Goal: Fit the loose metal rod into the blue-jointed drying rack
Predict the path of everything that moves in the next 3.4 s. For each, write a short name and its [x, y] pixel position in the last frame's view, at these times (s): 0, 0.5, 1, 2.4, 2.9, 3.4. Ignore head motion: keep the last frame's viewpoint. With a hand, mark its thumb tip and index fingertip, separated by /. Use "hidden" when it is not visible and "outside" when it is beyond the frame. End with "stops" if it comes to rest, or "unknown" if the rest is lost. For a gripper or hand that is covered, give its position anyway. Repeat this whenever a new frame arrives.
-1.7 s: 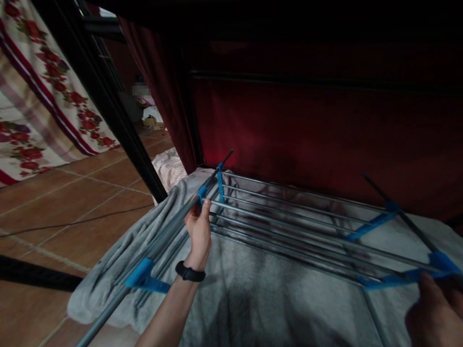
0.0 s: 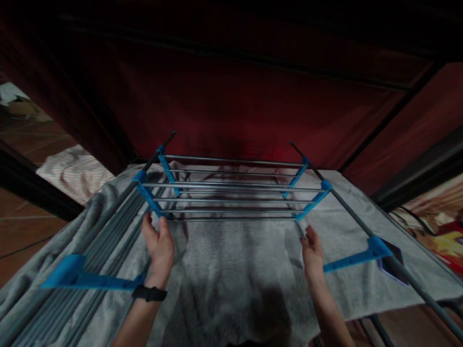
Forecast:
left hand: [165, 219]/[153, 212] [188, 275]/[189, 259] [191, 271]/[198, 254] unknown
right hand: [301, 237]/[306, 228] [274, 290]/[269, 274] [278, 283]/[275, 265] [278, 285]/[271, 273] [277, 283]/[274, 268] [278, 279]/[276, 265]

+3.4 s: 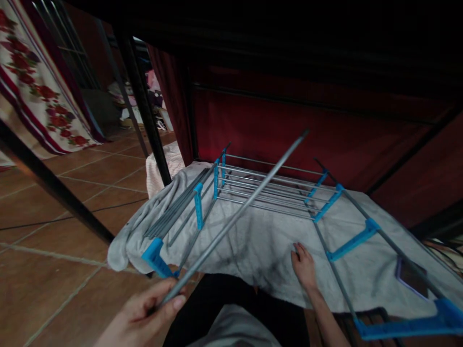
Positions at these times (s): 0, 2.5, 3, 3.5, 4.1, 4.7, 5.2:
thin grey metal rod: [245, 206] [265, 242] [265, 242] [265, 242] [260, 249] [249, 252] [247, 251]
left hand: [182, 295]/[181, 299] [209, 210]/[205, 215] [211, 205]/[207, 208] [216, 226]/[214, 221] [226, 248]/[238, 241] [229, 243]/[232, 243] [222, 249]/[231, 240]
right hand: [294, 252]/[293, 246] [338, 236]/[344, 239] unknown

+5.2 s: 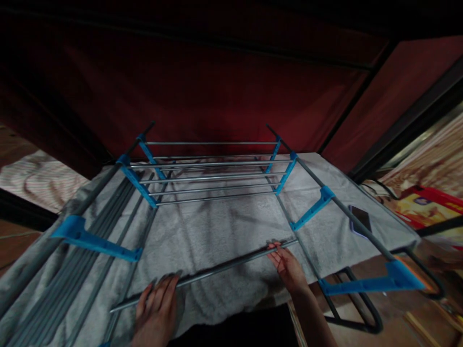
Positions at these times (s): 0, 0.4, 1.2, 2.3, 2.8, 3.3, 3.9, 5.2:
thin grey metal rod: [213, 272] [218, 272] [225, 261] [242, 257] [248, 262] [255, 258] [253, 255] [222, 270]
left hand: [171, 300]/[183, 279] [171, 295]/[176, 272] [170, 297]/[180, 280] [190, 291]/[203, 277] [187, 290]/[199, 276] [184, 288]/[196, 273] [168, 285]/[177, 277] [176, 287]/[173, 286]

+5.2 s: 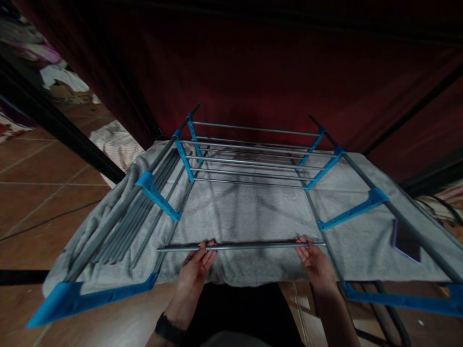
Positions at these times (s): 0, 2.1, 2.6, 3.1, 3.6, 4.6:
thin grey metal rod: [242, 247] [256, 254] [259, 255] [258, 253] [248, 250] [234, 251]
left hand: [206, 248]/[205, 246] [191, 248]/[189, 248] [180, 252]/[179, 251] [184, 250]/[181, 249] [189, 249]/[187, 247] [213, 253]/[209, 249]
right hand: [308, 241]/[308, 241] [322, 257]/[322, 243] [323, 252]/[323, 249] [325, 250]/[321, 241] [301, 246]/[300, 246] [284, 247]/[283, 248]

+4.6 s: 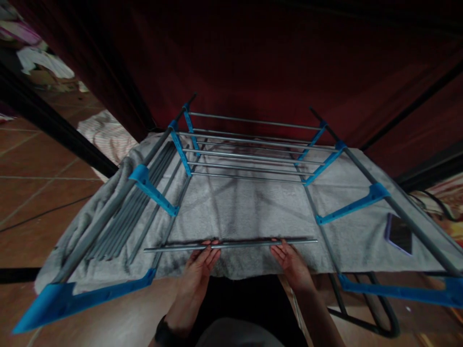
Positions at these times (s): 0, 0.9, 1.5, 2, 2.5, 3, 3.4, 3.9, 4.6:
thin grey metal rod: [233, 246] [244, 243] stops
left hand: [212, 248]/[208, 244] [227, 244]/[223, 243] [229, 245]/[227, 241] [229, 245]/[228, 242] [229, 246]/[229, 242] [229, 245]/[229, 241] [229, 245]/[229, 242] [229, 245]/[229, 242] [223, 239]/[228, 241]
right hand: [283, 242]/[282, 242] [269, 244]/[268, 243] [269, 243]/[268, 241] [275, 242]/[267, 238] stops

